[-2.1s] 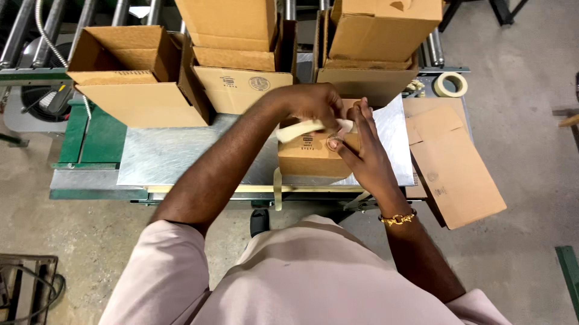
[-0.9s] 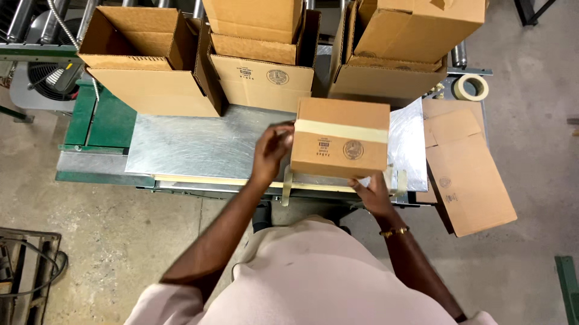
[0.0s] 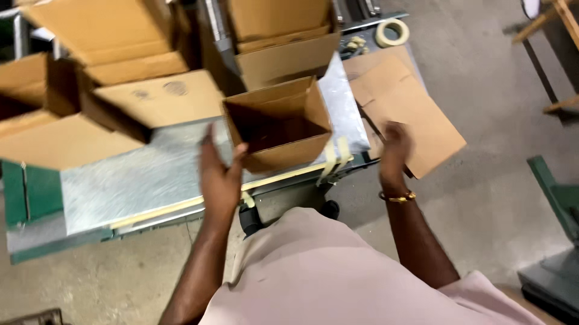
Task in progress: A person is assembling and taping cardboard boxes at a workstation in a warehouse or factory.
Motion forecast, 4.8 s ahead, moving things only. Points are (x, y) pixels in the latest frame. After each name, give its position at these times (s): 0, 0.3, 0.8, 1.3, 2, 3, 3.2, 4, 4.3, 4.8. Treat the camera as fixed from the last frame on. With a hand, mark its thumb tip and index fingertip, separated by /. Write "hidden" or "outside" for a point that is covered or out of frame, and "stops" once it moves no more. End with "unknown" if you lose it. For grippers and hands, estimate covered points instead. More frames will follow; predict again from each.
long narrow cardboard box: (409, 116) (409, 116) (493, 103) (303, 211) (163, 186) (157, 167) (155, 169) (151, 172) (153, 173) (158, 171)
long masking tape strip: (345, 153) (345, 153) (345, 153) (345, 153) (345, 153) (345, 153) (344, 154) (340, 163) (337, 184) (82, 210)
left hand: (248, 144)/(213, 128) (279, 167)/(253, 156) (375, 170)/(366, 150) (170, 314)/(162, 278) (22, 253)/(58, 213) (82, 191)/(70, 176) (79, 193)/(65, 180) (75, 196)/(59, 188) (81, 191)/(62, 184) (85, 193)/(64, 182)
right hand: (381, 121)/(377, 127) (430, 149)/(441, 172) (515, 190)/(533, 185) (429, 147)/(467, 104) (219, 190)/(231, 155) (185, 155)/(178, 149) (192, 157)/(197, 142) (342, 172)/(343, 167) (354, 202)/(358, 206) (124, 184)/(156, 194)

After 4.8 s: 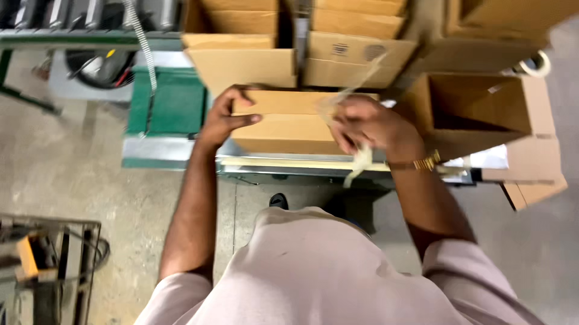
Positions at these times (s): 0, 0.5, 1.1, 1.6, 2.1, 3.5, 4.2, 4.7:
long narrow cardboard box: (299, 122) (302, 120) (310, 118) (305, 115) (305, 117) (306, 117) (297, 121) (297, 121)
long masking tape strip: (348, 126) (312, 116) (311, 109) (294, 107) (296, 103) (307, 107) (301, 113) (298, 113)
left hand: (259, 119)/(246, 104) (275, 138)/(263, 87) (300, 137)/(277, 98) (236, 108)/(227, 95) (235, 107)/(223, 98) (279, 114)/(266, 120) (263, 114)/(252, 119) (265, 114)/(254, 101)
right hand: (350, 118)/(361, 138) (308, 110)/(292, 96) (303, 111)/(288, 99) (304, 114)/(288, 97) (317, 105)/(310, 97) (376, 107)/(391, 96) (365, 115)/(378, 108) (367, 118)/(374, 118)

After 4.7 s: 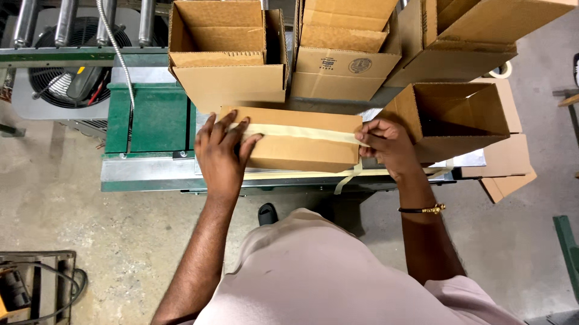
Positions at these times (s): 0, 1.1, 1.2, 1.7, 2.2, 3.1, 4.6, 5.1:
long narrow cardboard box: (291, 139) (292, 141) (290, 143) (291, 142) (284, 140) (283, 138) stops
long masking tape strip: (294, 133) (289, 135) (286, 136) (288, 135) (303, 175) (318, 123) (295, 121) (286, 126)
left hand: (259, 134)/(247, 121) (220, 121)/(207, 133) (212, 120)/(198, 130) (221, 118)/(215, 125) outside/(146, 135) (305, 86)/(280, 73) (224, 103)/(209, 107) (215, 110)/(203, 114)
right hand: (357, 131)/(363, 131) (350, 137)/(350, 124) (350, 136)/(348, 125) (347, 147)/(349, 131) (343, 165)/(338, 132) (345, 141)/(341, 122) (362, 133)/(366, 126) (357, 138)/(361, 131)

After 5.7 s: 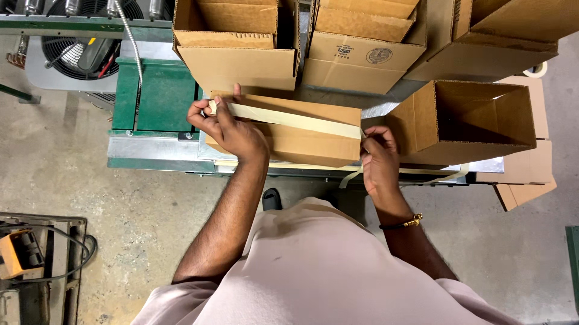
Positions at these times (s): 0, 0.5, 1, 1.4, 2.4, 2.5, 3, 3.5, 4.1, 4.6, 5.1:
long narrow cardboard box: (288, 130) (287, 129) (288, 132) (291, 130) (284, 127) (285, 126) (289, 129) (284, 128) (288, 127) (284, 129) (276, 123)
long masking tape strip: (289, 119) (289, 119) (287, 118) (279, 114) (269, 119) (269, 118) (289, 124) (288, 125) (291, 123) (283, 123) (274, 121)
left hand: (217, 101)/(205, 106) (216, 102)/(205, 107) (216, 99)/(205, 104) (217, 91)/(194, 89) (193, 102)/(165, 98) (196, 103)/(173, 99) (212, 103)/(199, 107) (252, 116)/(241, 123) (238, 109)/(208, 78) (201, 113)/(215, 105) (180, 119)/(185, 90)
right hand: (361, 141)/(367, 133) (361, 141)/(365, 132) (347, 134)/(353, 108) (306, 141)/(324, 105) (306, 135)/(316, 103) (308, 137)/(310, 104) (327, 129)/(334, 102) (359, 129)/(365, 104) (363, 117)/(363, 101) (356, 124)/(365, 98) (362, 121)/(368, 85)

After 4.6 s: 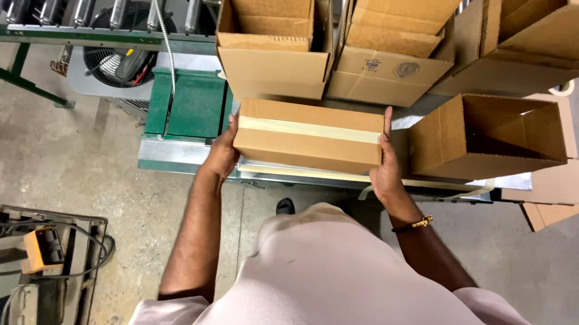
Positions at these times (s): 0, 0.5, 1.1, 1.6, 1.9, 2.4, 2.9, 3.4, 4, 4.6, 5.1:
long narrow cardboard box: (309, 135) (309, 128) (256, 72) outside outside outside outside (256, 9) (266, 19) stops
medium plain cardboard box: (554, 182) (554, 182) (554, 182) (554, 182) (554, 182) (554, 182) (554, 182) (554, 182) (554, 182) (540, 151) (568, 160)
long masking tape strip: (309, 130) (303, 126) (240, 72) outside outside outside outside outside hidden hidden hidden
left hand: (232, 117)/(244, 112) (215, 121)/(220, 95) (172, 146)/(50, 16) outside outside outside (250, 22)/outside (275, 54)/outside (349, 176)/(360, 156) (548, 253)/(564, 240) outside
right hand: (382, 133)/(391, 108) (389, 129)/(395, 95) (362, 91)/(362, 65) (275, 63)/(282, 35) (277, 73)/(283, 52) (277, 81)/(289, 60) (279, 81)/(301, 66) (307, 103)/(326, 82) (512, 239)/(497, 240) (525, 193)/(509, 192) (563, 189)/(555, 196)

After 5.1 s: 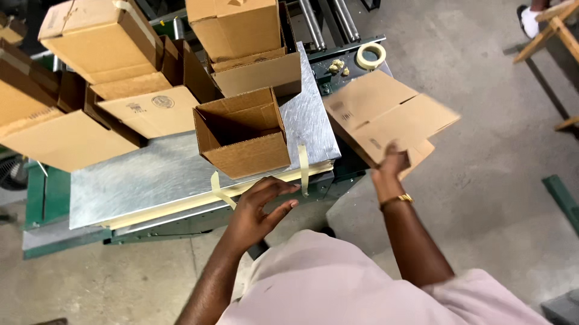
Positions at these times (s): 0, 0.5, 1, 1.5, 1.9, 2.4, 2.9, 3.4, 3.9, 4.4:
medium plain cardboard box: (391, 116) (290, 190) (9, 274) outside outside (10, 189) (43, 179) (55, 178) (38, 184) (32, 192)
masking tape strip: (221, 191) (221, 191) (221, 191) (221, 191) (221, 191) (221, 191) (221, 191) (222, 191) (135, 188) (89, 175)
left hand: (294, 203)/(296, 192) (233, 231)/(182, 158) (99, 296)/(43, 256) outside (28, 222)/(45, 203) (42, 190)/outside (74, 183)/(66, 166) (72, 182)/(63, 165) (66, 183)/(57, 165) (40, 181)/(42, 169)
right hand: (392, 141)/(396, 149) (480, 183)/(468, 142) (198, 267)/(217, 169) (131, 230)/(99, 152) (139, 152)/(123, 144) (110, 187)/(111, 151) (184, 184)/(182, 182) (215, 196)/(232, 191) (132, 180)/(137, 205) (87, 176)/(87, 180)

